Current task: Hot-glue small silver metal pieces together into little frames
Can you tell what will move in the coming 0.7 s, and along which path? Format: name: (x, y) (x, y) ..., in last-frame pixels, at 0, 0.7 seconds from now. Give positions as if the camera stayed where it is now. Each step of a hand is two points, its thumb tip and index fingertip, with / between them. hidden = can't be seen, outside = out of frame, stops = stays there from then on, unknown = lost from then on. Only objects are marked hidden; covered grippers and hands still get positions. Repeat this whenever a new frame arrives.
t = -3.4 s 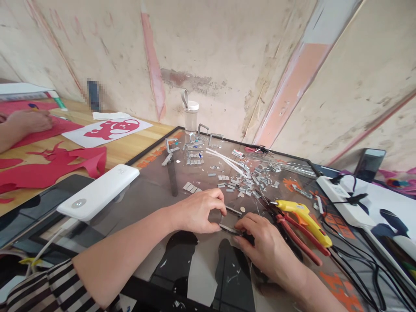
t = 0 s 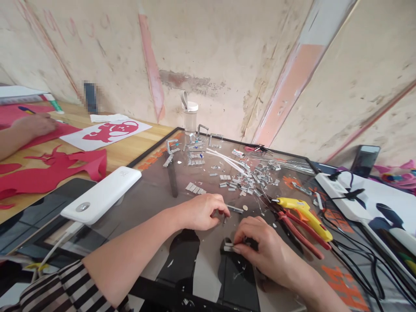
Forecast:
small silver metal bar: (231, 248) (329, 181)
right hand: (238, 246)/(240, 250) (334, 175)/(328, 180)

